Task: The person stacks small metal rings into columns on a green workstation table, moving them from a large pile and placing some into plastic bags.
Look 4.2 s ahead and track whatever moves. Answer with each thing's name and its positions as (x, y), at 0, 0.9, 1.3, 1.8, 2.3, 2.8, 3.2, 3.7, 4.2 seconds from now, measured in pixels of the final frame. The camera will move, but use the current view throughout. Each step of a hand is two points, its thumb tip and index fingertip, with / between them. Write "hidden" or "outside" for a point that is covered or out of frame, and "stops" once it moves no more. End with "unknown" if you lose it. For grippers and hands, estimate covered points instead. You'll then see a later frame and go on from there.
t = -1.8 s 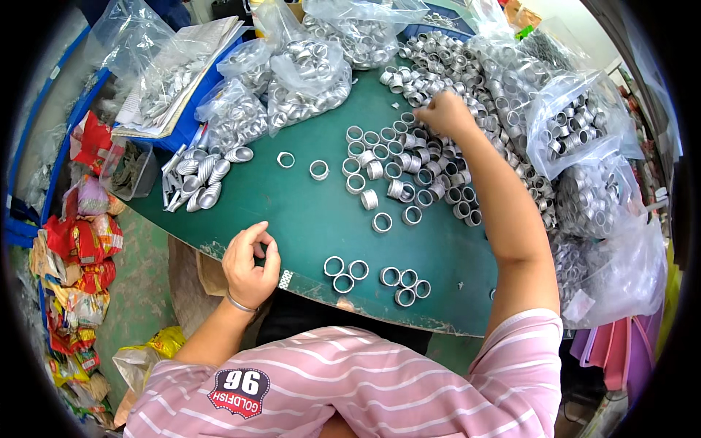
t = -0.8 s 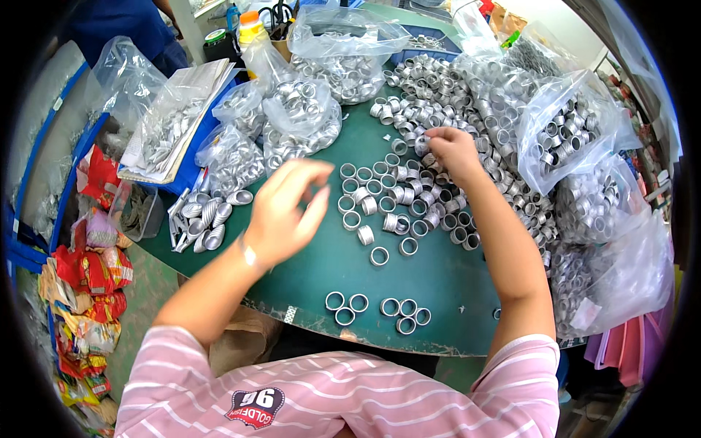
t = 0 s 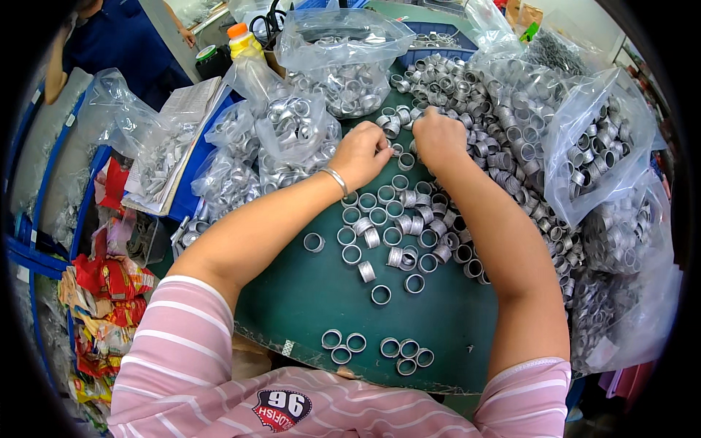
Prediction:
small bunch of metal rings: hidden hidden (406, 105) (390, 153) hidden hidden hidden hidden hidden
silver metal ring: hidden hidden hidden hidden hidden hidden hidden (411, 124) (304, 105)
left hand: (389, 151)/(380, 148) (375, 127)/(389, 118) (379, 131)/(393, 119) (384, 117)/(412, 128) outside/(330, 4) (413, 127)/(409, 123) (416, 139)/(410, 132) (412, 122)/(414, 113) (314, 132)/(308, 120)
right hand: (424, 135)/(424, 133) (412, 115)/(412, 110) (406, 110)/(415, 105) (397, 125)/(395, 118) (424, 160)/(433, 143) (431, 160)/(439, 159) (434, 160)/(439, 157) stops

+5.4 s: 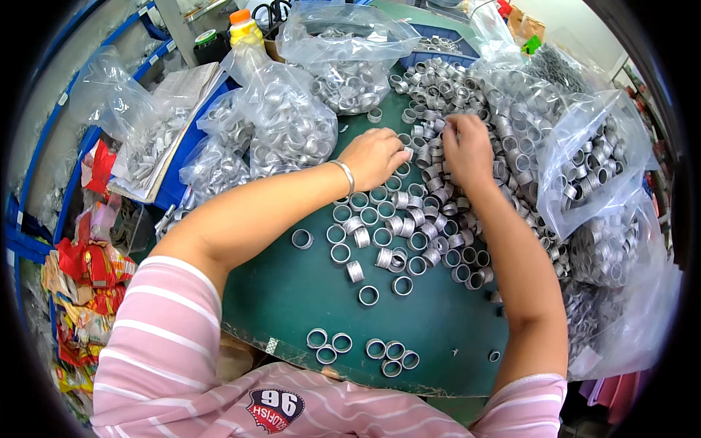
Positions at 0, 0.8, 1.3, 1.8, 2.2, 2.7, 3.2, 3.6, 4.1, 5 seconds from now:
handful of metal rings: hidden hidden (475, 104) (466, 135) (485, 205) (324, 206) (330, 209) (332, 210) (331, 208) outside
square-faced metal ring: hidden hidden hidden hidden hidden hidden hidden (417, 141) (423, 176) (414, 208)
left hand: (404, 157)/(397, 150) (406, 200)/(406, 164) (403, 198)/(402, 162) (402, 195)/(401, 163) (416, 150)/(408, 149) (312, 185)/(328, 184) (318, 188)/(335, 186) stops
right hand: (447, 127)/(450, 123) (383, 116)/(397, 109) (479, 68)/(465, 70) (461, 113)/(460, 116) (492, 166)/(481, 176) (441, 106)/(438, 105) (442, 106)/(439, 101) (413, 153)/(412, 132) (415, 190)/(416, 158) (407, 227)/(405, 197)

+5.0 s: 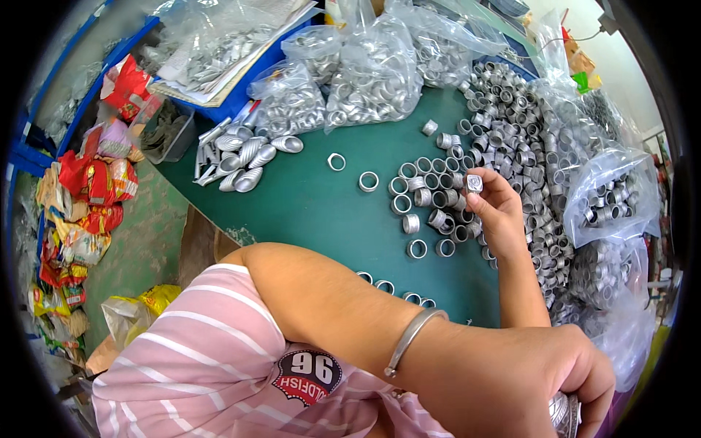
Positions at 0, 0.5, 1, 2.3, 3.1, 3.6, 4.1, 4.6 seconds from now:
handful of metal rings: (563, 414) (572, 432) (398, 162) (185, 247) hidden hidden hidden hidden
square-faced metal ring: (474, 183) (460, 129) hidden hidden hidden hidden hidden hidden
right hand: (466, 197)/(468, 172) (454, 133)/(454, 121) (500, 105)/(494, 89) (484, 311)/(482, 307) (476, 313)/(475, 309) (467, 256)/(471, 246) (471, 240)/(467, 228) (431, 234)/(437, 233)

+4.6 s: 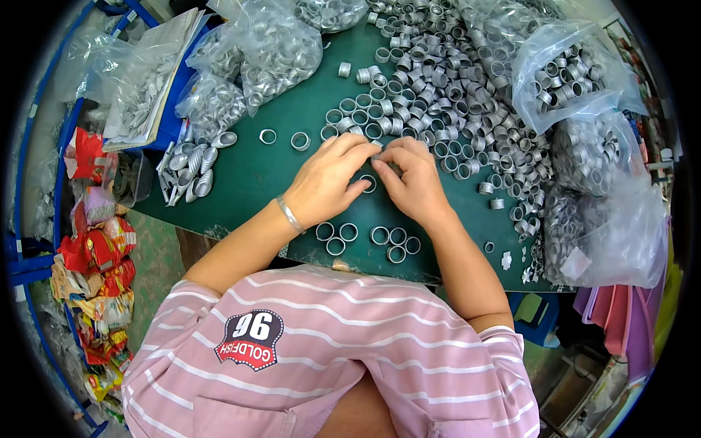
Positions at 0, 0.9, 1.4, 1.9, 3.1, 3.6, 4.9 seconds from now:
silver metal ring: (377, 149) (230, 161) (238, 282) hidden hidden hidden hidden
silver metal ring: hidden hidden (384, 86) (403, 110) hidden hidden hidden
left hand: (368, 177)/(376, 156) (229, 161)/(230, 146) (234, 277)/(237, 275) (238, 253)/(243, 252) (224, 46)/(214, 44) (218, 45)/(210, 41) (337, 135)/(341, 114)
right hand: (378, 167)/(383, 164) (402, 98)/(402, 95) (382, 92)/(385, 81) (412, 121)/(407, 96) (431, 195)/(432, 191) (469, 214)/(473, 209) (441, 119)/(440, 120)

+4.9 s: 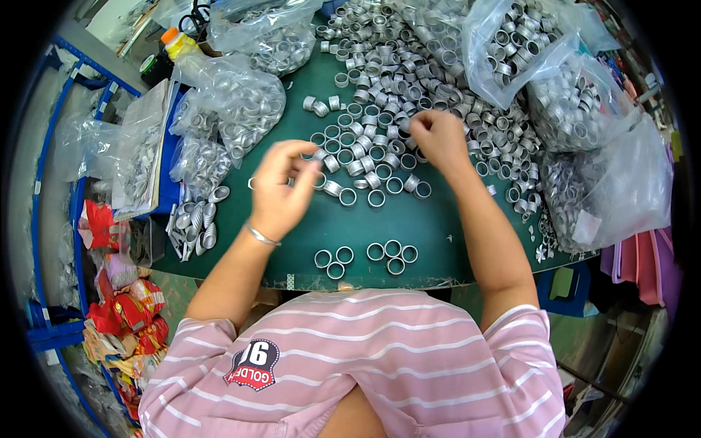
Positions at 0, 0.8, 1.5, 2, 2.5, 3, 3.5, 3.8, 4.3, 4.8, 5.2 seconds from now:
clear plastic bag of metal rings: (517, 42) (517, 42) (517, 42) (517, 42) (517, 42) (514, 19) outside outside (415, 80) stops
silver metal ring: hidden (348, 174) (318, 172) (319, 171) (319, 171) (318, 173) (318, 175) (319, 173) (325, 166) (220, 244) (257, 308)
left hand: (313, 167)/(311, 148) (353, 171)/(356, 159) (328, 168)/(323, 164) stops
right hand: (412, 125)/(412, 126) (353, 195)/(353, 168) (357, 97)/(359, 83) (362, 118)/(365, 102) (403, 194)/(392, 172) (522, 66)/(520, 66) (568, 4)/outside (552, 42)/(543, 31) (472, 197)/(476, 178) (448, 213)/(448, 203) (447, 211)/(445, 203)

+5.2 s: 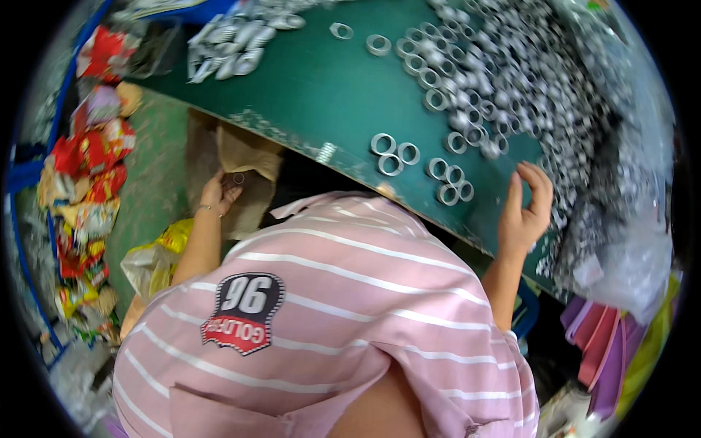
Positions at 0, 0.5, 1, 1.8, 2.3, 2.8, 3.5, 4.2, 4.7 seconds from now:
group of three metal rings: (393, 154) (393, 154) (397, 157) (401, 159) (406, 109) (390, 138) hidden hidden hidden
group of four metal rings: (451, 182) (451, 182) (451, 182) (443, 175) (487, 177) (419, 142) hidden hidden hidden
ribbed metal ring: hidden (489, 151) (487, 167) hidden hidden hidden hidden hidden hidden
ribbed metal ring: hidden hidden hidden hidden hidden hidden hidden (469, 138) (461, 153)
left hand: (221, 166)/(231, 168) (267, 172)/(266, 171) (434, 178)/(453, 144) (396, 183)/(418, 157) (403, 79)/(435, 88) (399, 94)/(425, 105) (209, 153)/(237, 153) (343, 140)/(342, 127) (443, 134)/(461, 118)
right hand: (517, 177)/(521, 169) (498, 198)/(504, 192) (488, 168)/(491, 159) (427, 182)/(445, 160) (505, 155)/(492, 139) (410, 151)/(444, 98) (517, 159)/(510, 147) (437, 170)/(451, 170) (467, 162)/(471, 155)

